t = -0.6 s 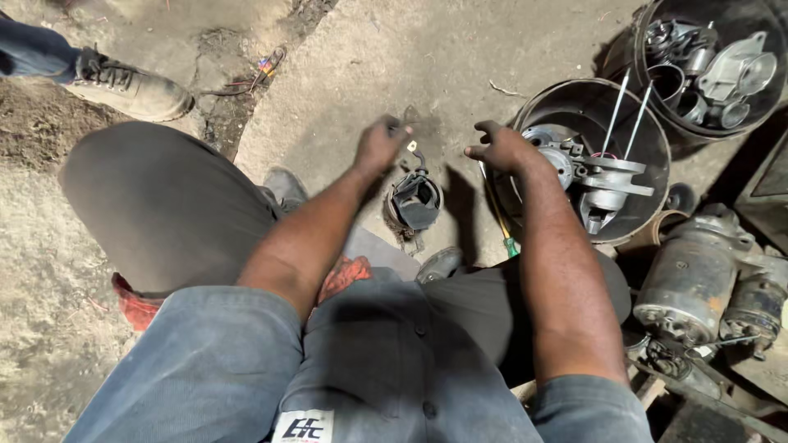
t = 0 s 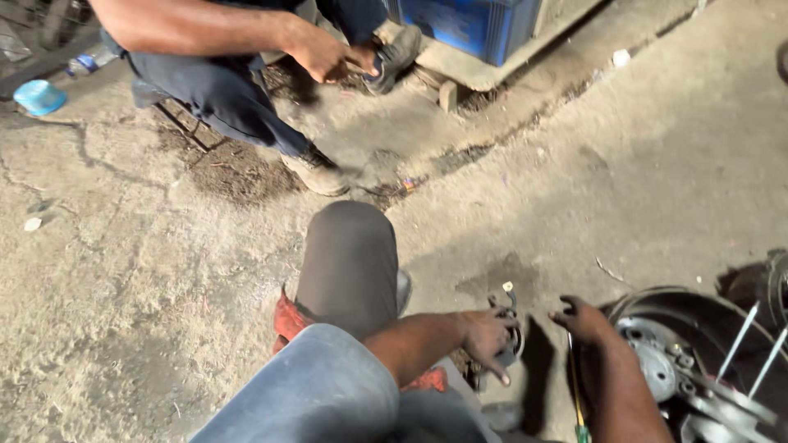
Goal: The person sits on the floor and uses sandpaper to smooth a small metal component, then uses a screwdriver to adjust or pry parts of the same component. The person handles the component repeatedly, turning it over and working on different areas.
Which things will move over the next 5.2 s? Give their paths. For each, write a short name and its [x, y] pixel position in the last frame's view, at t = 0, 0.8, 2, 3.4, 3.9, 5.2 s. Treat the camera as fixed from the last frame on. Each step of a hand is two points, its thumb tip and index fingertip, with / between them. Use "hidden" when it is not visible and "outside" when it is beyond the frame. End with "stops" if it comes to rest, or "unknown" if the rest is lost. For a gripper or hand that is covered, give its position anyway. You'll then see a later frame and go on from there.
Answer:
dark gray sandpaper piece: [519, 294] [537, 215] [478, 285] hidden [478, 302] [514, 288]
left hand: [500, 384]/[493, 343] [539, 196]/[527, 190] [521, 318]/[505, 301] [520, 297]/[525, 295] [504, 308]/[496, 296] [502, 307]/[508, 305]
right hand: [548, 312]/[564, 294] [535, 346]/[538, 350] [534, 381]/[510, 364] [483, 338]/[494, 333] [485, 338]/[492, 328] [478, 323]/[496, 324]

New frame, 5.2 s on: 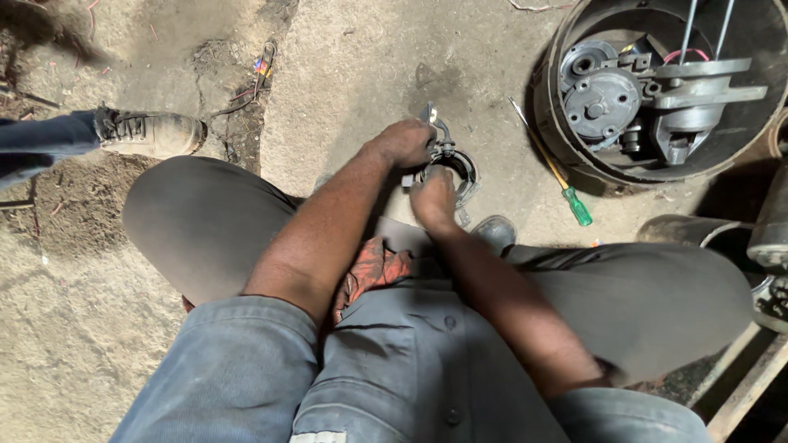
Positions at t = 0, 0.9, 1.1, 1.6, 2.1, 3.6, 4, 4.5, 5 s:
dark gray sandpaper piece: [421, 121] [400, 143] [403, 142] [414, 118] [396, 166] [418, 106] [418, 105] [417, 105] [408, 115]
right hand: [414, 186]/[431, 172] [414, 181]/[431, 150] [412, 181]/[428, 150] [415, 177]/[427, 151] [421, 179]/[423, 157] [421, 183]/[418, 165] [419, 186]/[419, 165] [422, 182]/[418, 165] [400, 183]/[419, 171]

